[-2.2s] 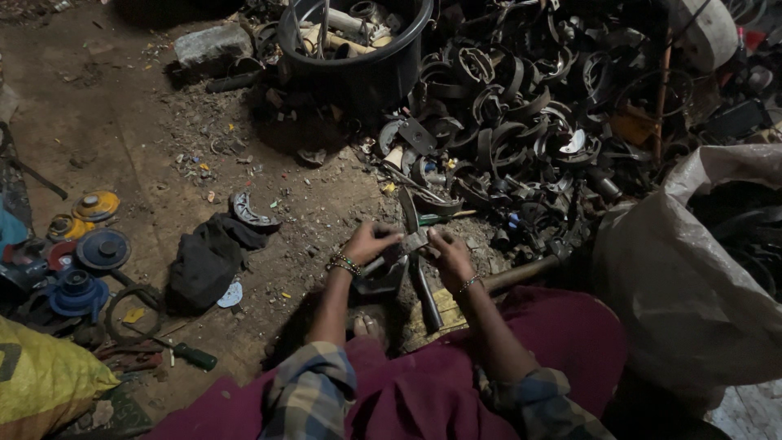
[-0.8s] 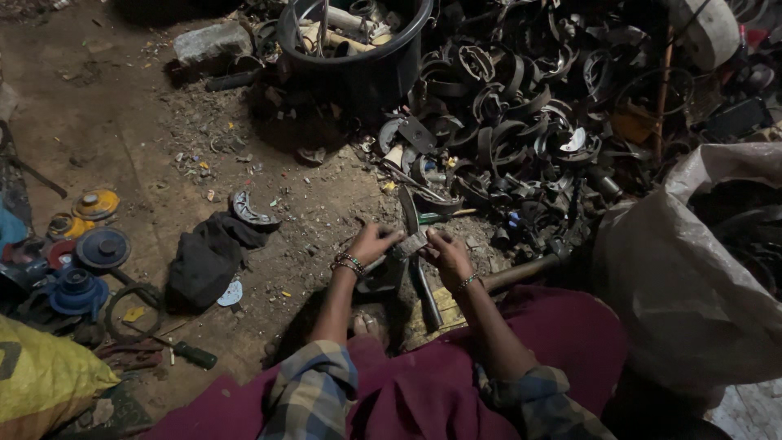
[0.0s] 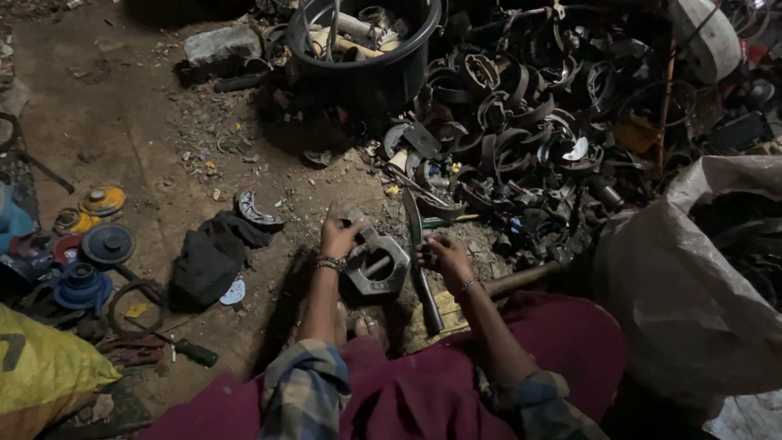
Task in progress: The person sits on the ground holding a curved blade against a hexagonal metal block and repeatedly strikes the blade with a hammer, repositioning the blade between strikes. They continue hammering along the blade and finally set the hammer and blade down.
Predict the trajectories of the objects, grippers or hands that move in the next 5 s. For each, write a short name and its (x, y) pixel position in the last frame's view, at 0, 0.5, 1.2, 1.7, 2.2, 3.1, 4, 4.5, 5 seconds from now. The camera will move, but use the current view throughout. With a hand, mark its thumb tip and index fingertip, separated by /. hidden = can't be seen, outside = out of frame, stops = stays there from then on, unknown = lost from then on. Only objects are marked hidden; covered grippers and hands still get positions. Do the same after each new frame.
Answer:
curved machete-like blade: (417, 254) (416, 251) (417, 250) (409, 233) (388, 221) (387, 242) (407, 210) (402, 231) (395, 242)
left hand: (365, 216)/(338, 190) (360, 217)/(332, 204) (366, 208)/(354, 205) (364, 206)/(351, 229) (341, 206)/(341, 234) (346, 207)/(345, 234) (331, 213)/(331, 238) (338, 212)/(338, 238) (338, 216)/(340, 246)
right hand: (427, 235)/(423, 234) (419, 265)/(423, 263) (404, 283)/(424, 285) (410, 262)/(406, 262) (399, 273)/(407, 250) (399, 282)/(403, 265) (409, 263)/(419, 253) (406, 268)/(415, 259) (407, 276)/(411, 265)

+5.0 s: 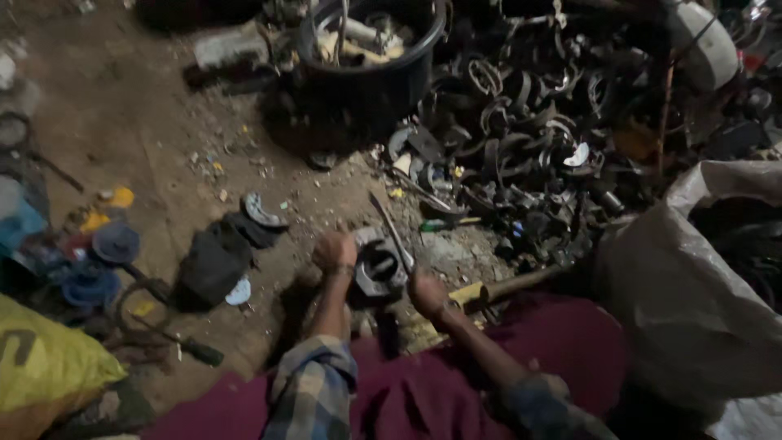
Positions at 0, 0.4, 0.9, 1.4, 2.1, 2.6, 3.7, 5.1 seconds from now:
curved machete-like blade: (398, 244) (430, 184) (481, 175) (444, 172) (460, 203) (470, 205) (485, 188) (401, 253)
right hand: (409, 279)/(413, 268) (413, 254)/(419, 243) (428, 256)/(430, 244) (421, 261)/(425, 248) (418, 268)/(423, 260) (423, 268)/(426, 261) (428, 260)/(430, 254) (412, 288)/(413, 279)

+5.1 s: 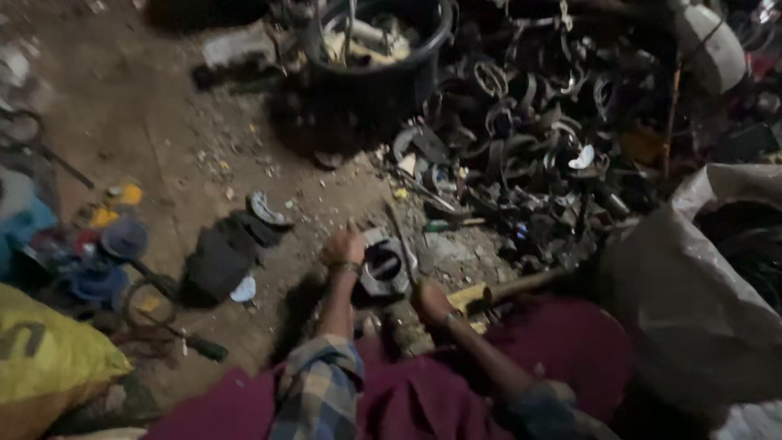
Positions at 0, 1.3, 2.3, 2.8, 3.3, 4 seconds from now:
curved machete-like blade: (404, 253) (429, 207) (401, 247) (397, 247) (409, 240) (391, 247)
right hand: (415, 288)/(416, 279) (423, 267)/(427, 258) (412, 284)/(415, 276) (410, 278)/(415, 271) (417, 270)/(419, 259) (405, 280)/(411, 263)

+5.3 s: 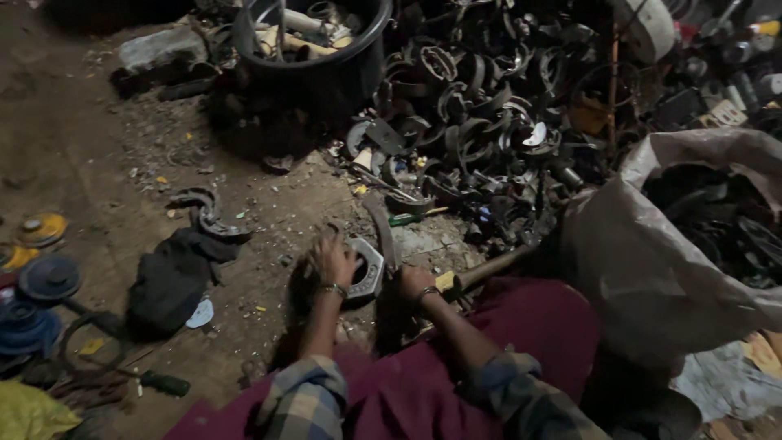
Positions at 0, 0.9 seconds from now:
left hand: (358, 246)/(345, 230) (364, 274)/(362, 248)
right hand: (388, 275)/(399, 275) (404, 219)/(412, 186)

